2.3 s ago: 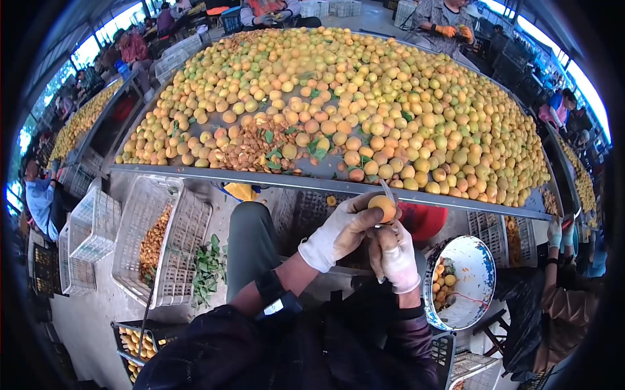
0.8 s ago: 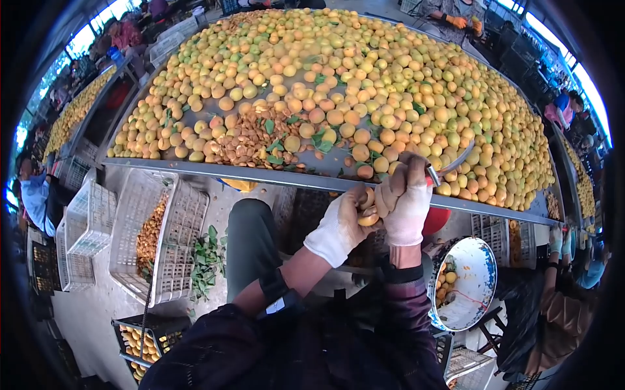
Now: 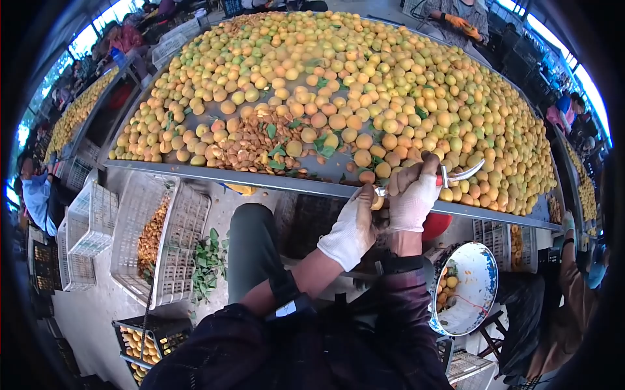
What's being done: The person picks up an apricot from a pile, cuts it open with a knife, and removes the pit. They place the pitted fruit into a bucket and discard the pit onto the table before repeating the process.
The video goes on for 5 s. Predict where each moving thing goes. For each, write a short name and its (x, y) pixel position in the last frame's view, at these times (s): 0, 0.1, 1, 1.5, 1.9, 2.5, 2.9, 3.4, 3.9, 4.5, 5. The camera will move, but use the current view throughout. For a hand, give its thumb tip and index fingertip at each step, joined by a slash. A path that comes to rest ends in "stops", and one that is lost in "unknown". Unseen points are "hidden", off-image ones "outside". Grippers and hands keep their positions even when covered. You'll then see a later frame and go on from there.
curved knife with red handle: (441, 179) (438, 182) (416, 204) (431, 201) (428, 206) (435, 210) (440, 213) (423, 229) (404, 224) (402, 226) (404, 233)
orange apricot: hidden hidden hidden hidden hidden (377, 156) (408, 196) (393, 196) (390, 205) (392, 215) (396, 222)
left hand: (367, 182)/(377, 186) (367, 180)/(376, 185) (357, 120)/(359, 109) (345, 128)/(347, 119) (352, 131)/(348, 117) (359, 142)/(384, 156) (388, 185)/(405, 188) (380, 186)/(396, 185) (378, 198)/(394, 194) (389, 220)/(400, 205) (394, 227)/(406, 215)
right hand: (434, 156)/(421, 159) (436, 158)/(424, 157) (393, 203)/(397, 194) (411, 196)/(407, 189) (413, 202)/(408, 195) (537, 361)/(528, 378) (408, 211)/(418, 185) (412, 233)/(419, 218) (393, 233)/(400, 223) (390, 237)/(382, 237) (396, 249)/(386, 248)

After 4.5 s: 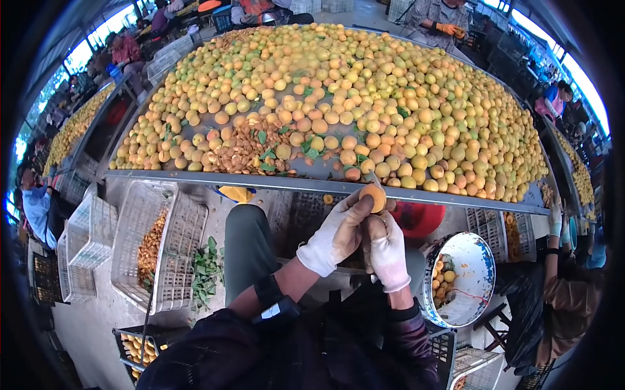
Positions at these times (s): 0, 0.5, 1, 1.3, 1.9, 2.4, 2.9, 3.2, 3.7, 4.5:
curved knife with red handle: (383, 210) (385, 215) (388, 238) (450, 209) (444, 190) (420, 185) (367, 199) (368, 195) (398, 188) (426, 181)
orange apricot: (372, 199) (375, 204) (364, 218) (372, 217) (379, 219) (356, 207) (337, 209) (339, 203) (355, 200) (364, 186)
left hand: (367, 202)/(379, 191) (372, 206)/(385, 198) (363, 233)/(371, 219) (368, 206)/(382, 210) (373, 204)/(388, 207) (343, 176)/(359, 192) (330, 188)/(340, 203) (332, 184)/(337, 174) (354, 192)/(356, 190) (356, 179)/(352, 180)
right hand: (372, 220)/(366, 222) (378, 228)/(370, 233) (374, 249)/(377, 242) (453, 200)/(428, 200) (464, 178)/(441, 180) (420, 169)/(395, 171) (350, 204)/(355, 197) (345, 198)/(346, 200) (376, 179)/(370, 179) (411, 157)/(403, 156)

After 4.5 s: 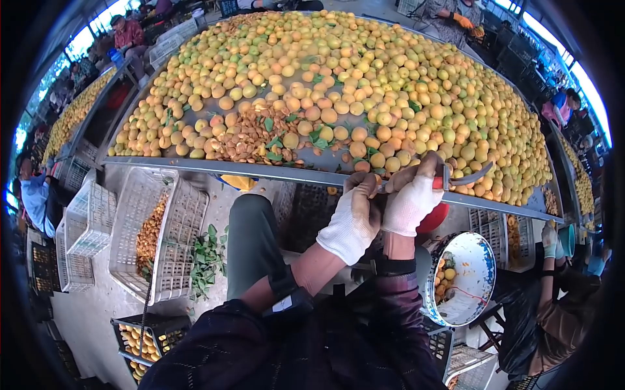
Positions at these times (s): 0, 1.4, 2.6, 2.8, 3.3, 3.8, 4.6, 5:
curved knife with red handle: (442, 182) (388, 193) (414, 181) (432, 191) (400, 200) (392, 213) (401, 228) (401, 236)
yellow apricot: hidden hidden (393, 163) (380, 167) (388, 181) (380, 195) (391, 209) (390, 217)
left hand: (369, 174)/(364, 175) (292, 122)/(292, 112) (385, 155)/(392, 154) (371, 158)/(387, 161) (369, 171)/(395, 175) (380, 198)/(384, 183) (391, 222)/(402, 205) (395, 226)/(398, 214)
right hand: (430, 156)/(421, 155) (369, 203)/(369, 191) (388, 182)/(401, 155) (413, 193)/(415, 180) (390, 210)/(394, 205) (381, 225)/(382, 217) (395, 239)/(384, 234) (392, 243)/(385, 234)

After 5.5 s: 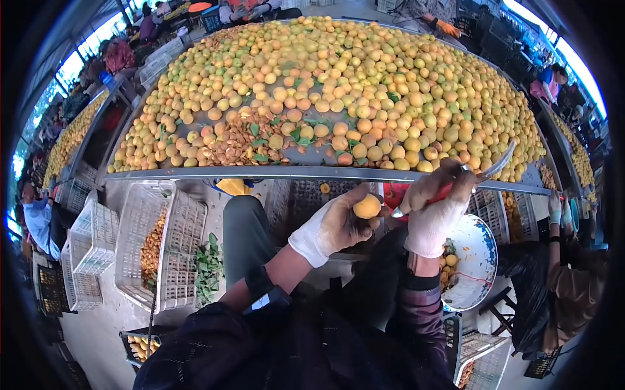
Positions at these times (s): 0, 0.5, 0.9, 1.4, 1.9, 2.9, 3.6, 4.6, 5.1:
curved knife with red handle: (457, 185) (424, 164) (401, 154) (377, 155) (422, 162) (377, 168) (379, 160) (388, 218) (373, 224)
yellow apricot: (367, 206) (370, 207) (336, 158) (343, 179) (361, 185) hidden hidden hidden hidden
greenish-yellow apricot: (276, 141) (276, 141) (276, 141) (276, 141) (276, 141) (278, 140) (347, 159) (308, 147) (308, 147)
dull orange apricot: hidden hidden hidden hidden hidden hidden hidden (292, 111) (314, 127)
left hand: (361, 186)/(378, 198) (360, 186)/(378, 196) (338, 159)/(345, 160) (337, 158)/(355, 176) (347, 163)/(359, 179) (276, 145)/(274, 132) (337, 153)/(347, 143) (294, 125)/(293, 109) (313, 137)/(319, 118)
right hand: (473, 173)/(435, 166) (441, 155)/(408, 151) (385, 137)/(374, 136) (358, 158)/(352, 160) (403, 137)/(405, 130) (356, 178)/(358, 168) (359, 162)/(356, 160) (372, 219)/(371, 216) (363, 221)/(363, 225)

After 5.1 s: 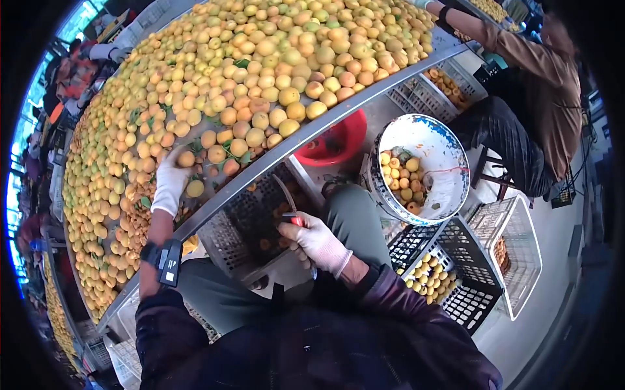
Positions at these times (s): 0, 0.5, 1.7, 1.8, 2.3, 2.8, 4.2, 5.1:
curved knife with red handle: (295, 220) (282, 229) (287, 236) (286, 240) (289, 253) (289, 238) (299, 232) (301, 241)
dull orange apricot: (186, 159) (443, 275) hidden hidden hidden hidden hidden hidden
left hand: (191, 168)/(184, 146) (398, 219)/(412, 176) (192, 151)/(190, 131) (196, 149)/(195, 133) (308, 162)/(309, 153) (235, 148)/(236, 137) (257, 144)/(257, 118) (231, 148)/(234, 131)
right hand: (283, 226)/(287, 228) (282, 238)/(274, 241) (279, 244)/(281, 247) (275, 249)/(280, 251) (276, 262)/(279, 262) (277, 249)/(280, 250) (285, 241)/(289, 240) (289, 248)/(289, 249)

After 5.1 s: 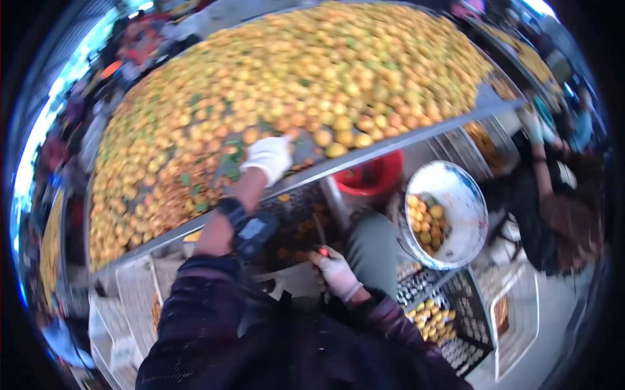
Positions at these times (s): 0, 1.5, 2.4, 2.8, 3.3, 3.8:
curved knife with red handle: (322, 251) (338, 228) (331, 237) (327, 240) (320, 236) (316, 234)
left hand: (281, 154)/(287, 140) (245, 170)/(242, 152) (278, 137)/(272, 125) (339, 123)/(329, 100) (262, 146)/(259, 139) (283, 134)/(282, 127)
right hand: (310, 254)/(309, 256) (324, 231)/(319, 231) (319, 239)/(321, 244) (316, 241)/(316, 245) (309, 240)/(310, 245) (304, 237)/(309, 246)

